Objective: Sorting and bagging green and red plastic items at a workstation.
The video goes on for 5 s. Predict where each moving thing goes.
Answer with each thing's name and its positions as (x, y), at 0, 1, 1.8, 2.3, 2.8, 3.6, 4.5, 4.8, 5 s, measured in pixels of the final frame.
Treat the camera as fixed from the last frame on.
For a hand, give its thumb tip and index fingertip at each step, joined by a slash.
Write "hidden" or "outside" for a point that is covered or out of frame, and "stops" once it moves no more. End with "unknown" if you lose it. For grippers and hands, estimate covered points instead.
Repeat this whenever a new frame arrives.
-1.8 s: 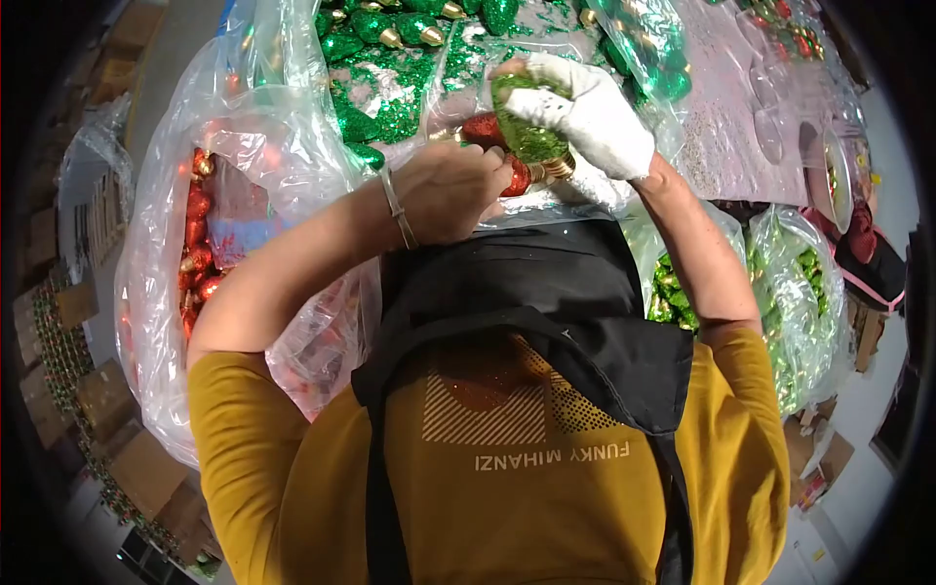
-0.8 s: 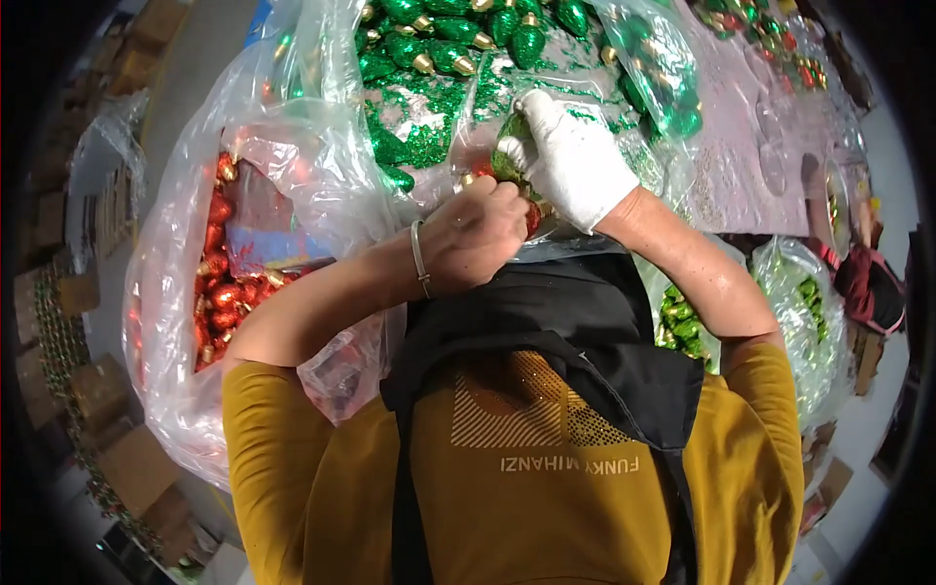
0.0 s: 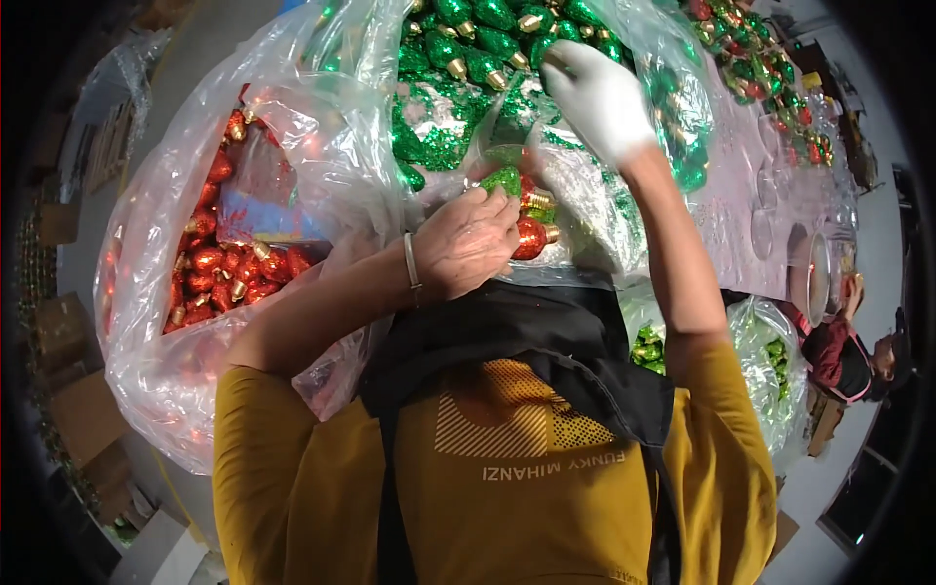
clear plastic tub: (512, 205) (511, 204) (531, 199) stops
green glitter bulb ornament: (544, 56) hidden (549, 191) (549, 191) (549, 191) (549, 191) hidden hidden hidden
red glitter bulb ornament: hidden hidden hidden hidden (429, 178) (525, 149) (531, 147) (532, 149) (527, 139)
lime glitter bulb ornament: hidden hidden hidden hidden (670, 342) (564, 132) (570, 156) (584, 142) (576, 131)
left hand: (501, 270)/(500, 228) (504, 256)/(500, 244) (257, 232)/(247, 220) (244, 279)/(228, 251) (437, 200)/(427, 142) (526, 170)/(518, 138) (520, 164)/(521, 133) (514, 166)/(517, 134) (517, 152)/(529, 112)
right hand: (538, 77)/(546, 63) (563, 197)/(561, 183) (681, 332)/(681, 333) (616, 408)/(611, 408) (671, 341)/(671, 338) (567, 152)/(588, 107) (570, 168)/(580, 126) (591, 175)/(603, 147) (592, 164)/(595, 144)

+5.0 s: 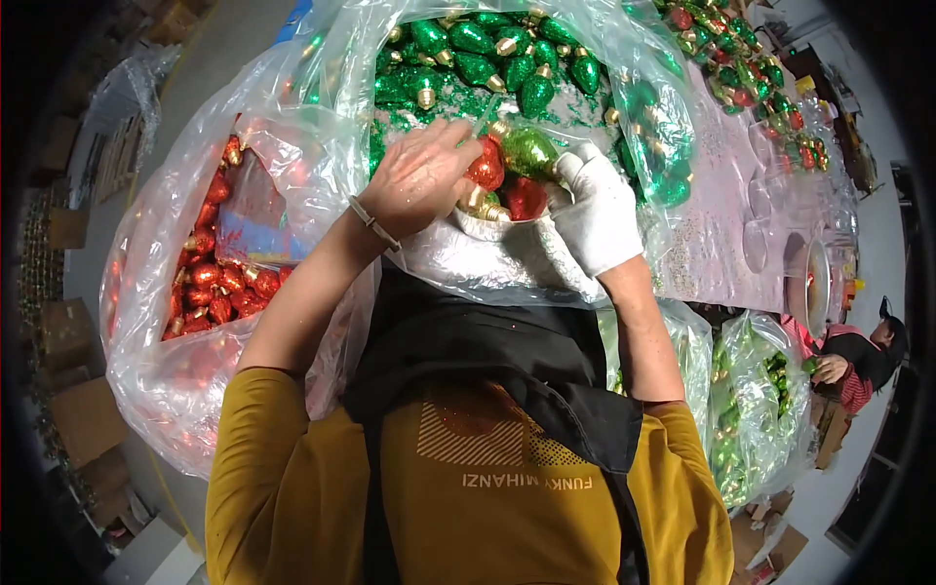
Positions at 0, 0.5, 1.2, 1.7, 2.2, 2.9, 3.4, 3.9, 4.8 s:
clear plastic tub: (502, 183) (508, 174) (497, 186) (501, 188) (478, 165) (656, 203) (715, 101) (693, 66) hidden
red glitter bulb ornament: (486, 164) (496, 170) (486, 168) (476, 162) (466, 156) (694, 164) (734, 81) hidden hidden
lime glitter bulb ornament: (531, 152) (534, 152) (521, 143) (517, 150) (503, 129) hidden hidden hidden hidden
green glitter bulb ornament: hidden (539, 94) (501, 185) (511, 186) (489, 185) (712, 201) hidden hidden hidden
left hand: (476, 178)/(486, 137) (494, 185)/(516, 137) (475, 181)/(506, 124) (476, 178)/(514, 133) (486, 181)/(493, 118) (405, 143)/(400, 106) (271, 200)/(263, 194) (257, 294)/(250, 282) (275, 258)/(264, 252)
right hand: (549, 184)/(550, 164) (556, 94)/(546, 68) (505, 198)/(520, 161) (518, 198)/(517, 164) (511, 191)/(506, 172) (702, 237)/(721, 222) (723, 100)/(733, 97) (781, 167)/(783, 167) (582, 222)/(578, 207)

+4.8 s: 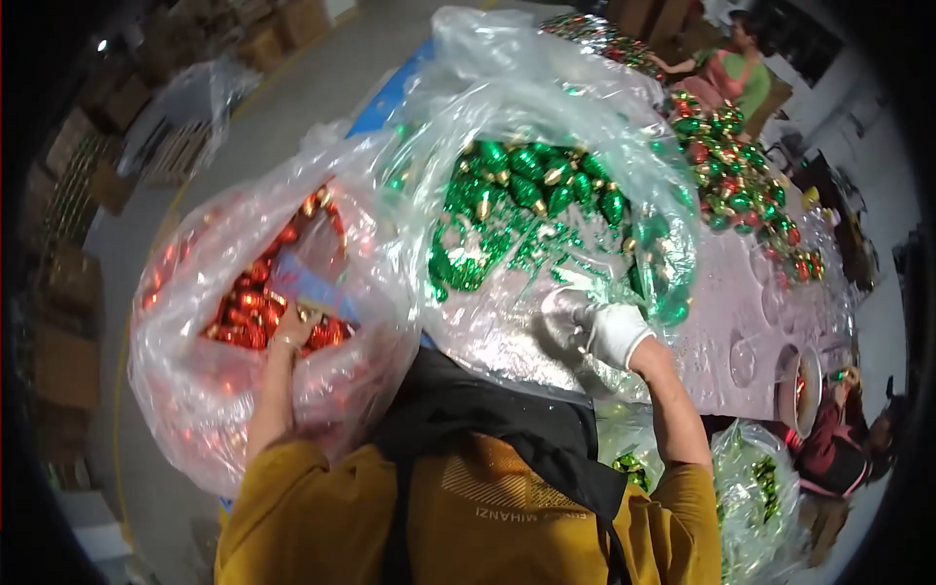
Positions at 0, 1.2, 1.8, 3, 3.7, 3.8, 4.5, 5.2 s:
clear plastic tub: (570, 319) (578, 348) (578, 348) (578, 348) (578, 348) (578, 348) (578, 348) (584, 338)
large clear bag of green ornaments: (541, 212) (545, 184) (547, 212) (546, 252) stops
lime glitter bulb ornament: hidden hidden hidden hidden hidden hidden (680, 355) (642, 337)
left hand: (314, 310)/(305, 302) outside outside (303, 200)/(300, 191) (270, 300)/(273, 296) (301, 311)/(301, 301) (546, 341)/(551, 313) (514, 349)/(520, 311)
right hand: (591, 330)/(589, 318) (655, 94)/(646, 95) (578, 85)/(575, 85) (718, 276)/(720, 264) (614, 483)/(609, 483) (652, 478)/(647, 478) (647, 370)/(687, 333) (602, 374)/(614, 360)

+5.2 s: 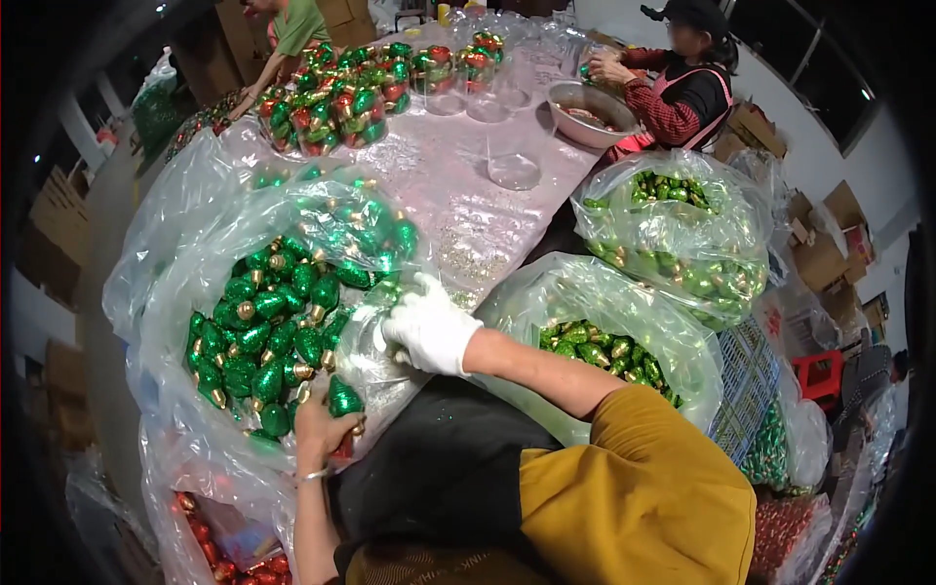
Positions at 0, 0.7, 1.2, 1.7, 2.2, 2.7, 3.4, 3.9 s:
clear plastic tub: (377, 344) (361, 391) (347, 403) (346, 401) (362, 355) (359, 366) (341, 378) (343, 377)
lime glitter bulb ornament: (386, 297) (357, 430) (357, 430) (335, 405) (342, 363) (339, 370) (338, 374) (372, 388)
green glitter bulb ornament: (344, 398) (324, 390) (329, 429) (329, 429) (329, 429) (309, 404) (322, 388) hidden
red glitter bulb ornament: (342, 446) (338, 442) (335, 439) (340, 437) (343, 375) stops
left hand: (349, 418)/(323, 392) (339, 400)/(320, 364) (327, 431)/(321, 425) (317, 423)/(310, 417) (320, 404)/(306, 391) (339, 450)/(327, 436) (326, 407)/(319, 405) (323, 403)/(315, 402)
right hand: (398, 357)/(393, 338) (372, 401)/(362, 386) (325, 348)/(331, 341) (359, 402)/(353, 387) (381, 369)/(362, 349) (365, 368)/(351, 349) (358, 360)/(349, 351) (335, 357)/(321, 349)

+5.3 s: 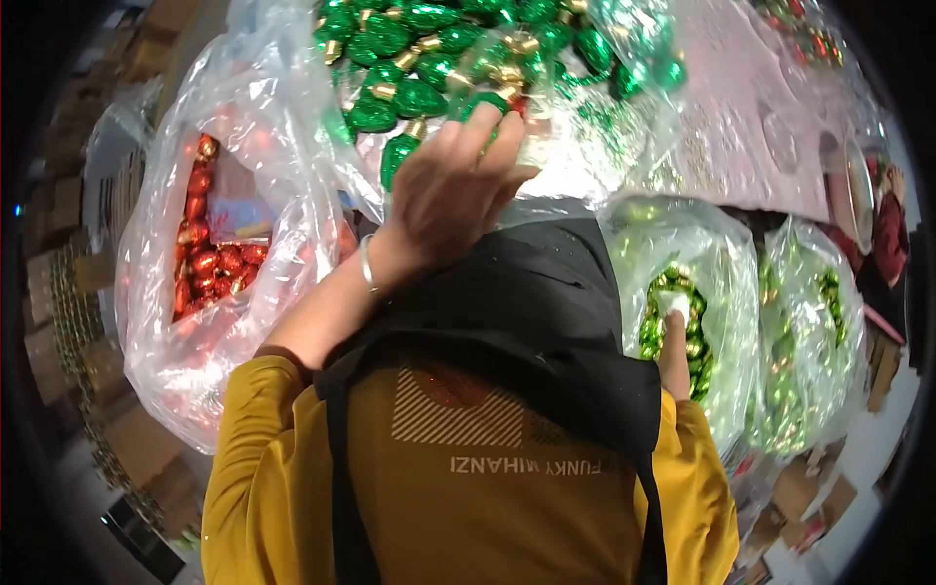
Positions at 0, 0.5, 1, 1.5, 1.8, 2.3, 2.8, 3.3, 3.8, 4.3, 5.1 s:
clear plastic tub: (497, 88) (497, 88) (497, 88) (497, 88) (497, 88) (497, 88) (497, 88) (492, 147) (482, 149) (486, 146) (472, 143)
lime glitter bulb ornament: hidden (600, 276) (563, 64) (531, 62) (625, 152) (599, 237) (624, 154) (601, 141) (580, 151) (600, 139) hidden
green glitter bulb ornament: hidden hidden hidden hidden (590, 60) (520, 200) (542, 96) (512, 106) (509, 116) (506, 125) hidden
red glitter bulb ornament: hidden hidden hidden (198, 200) (452, 71) (510, 69) (485, 143) (485, 161) (511, 169) (512, 169) (497, 166)
left hand: (490, 160)/(495, 127) (265, 255)/(254, 244) (261, 276)/(260, 261) (220, 206)/(205, 182) (465, 90)/(459, 20) (526, 76)/(529, 38) (470, 166)/(496, 130) (487, 177)/(490, 144) (497, 203)/(481, 174) (494, 188)/(477, 173) (469, 172)/(451, 168)
right hand: (655, 288)/(662, 296) (596, 301)/(583, 258) (570, 53)/(559, 28) (547, 78)/(542, 48) (617, 49)/(590, 36) (554, 206)/(534, 132) (550, 89)/(548, 63) (509, 115)/(524, 103) (499, 129)/(514, 107) (521, 123)/(510, 108) (530, 134)/(527, 126)

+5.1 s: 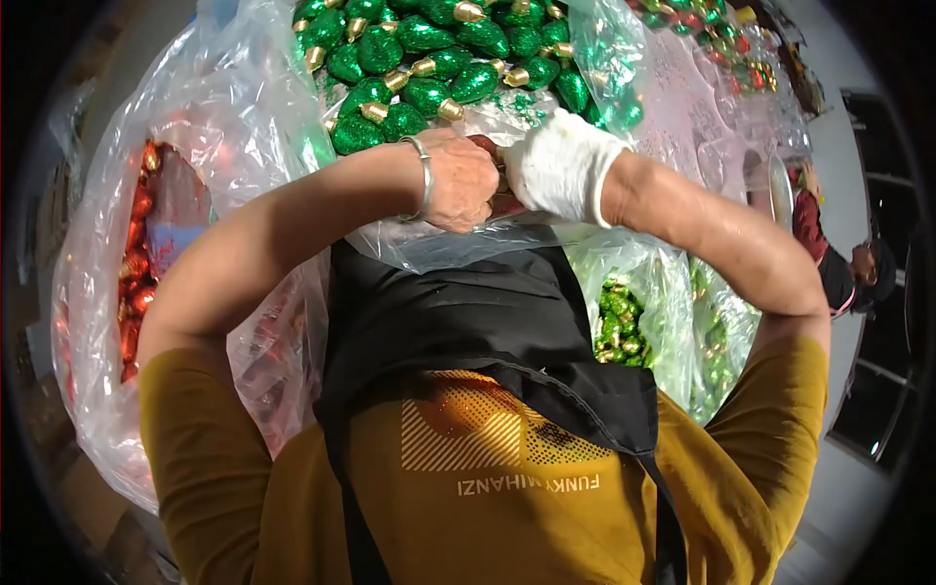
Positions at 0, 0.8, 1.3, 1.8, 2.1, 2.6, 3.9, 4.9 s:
clear plastic tub: (497, 183) (507, 167) (513, 169) (500, 174) (513, 166) (513, 155) (505, 144) (518, 129)
lime glitter bulb ornament: hidden (598, 127) (561, 141) (515, 142) (498, 139) hidden hidden hidden
red glitter bulb ornament: (505, 203) (516, 197) (514, 192) (510, 190) (523, 188) (509, 172) (509, 172) hidden
left hand: (475, 207)/(451, 201) (481, 198)/(484, 184) (472, 202)/(473, 193) (476, 217)/(478, 188) (479, 216)/(483, 189) (508, 199)/(491, 148) (482, 201)/(450, 140) (448, 157)/(478, 120)
right hand: (535, 175)/(533, 167) (594, 94)/(600, 88) (618, 149)/(612, 124) (561, 132)/(555, 116) (530, 150)/(527, 143) (543, 156)/(539, 146) (532, 156)/(528, 142) (664, 196)/(672, 178)

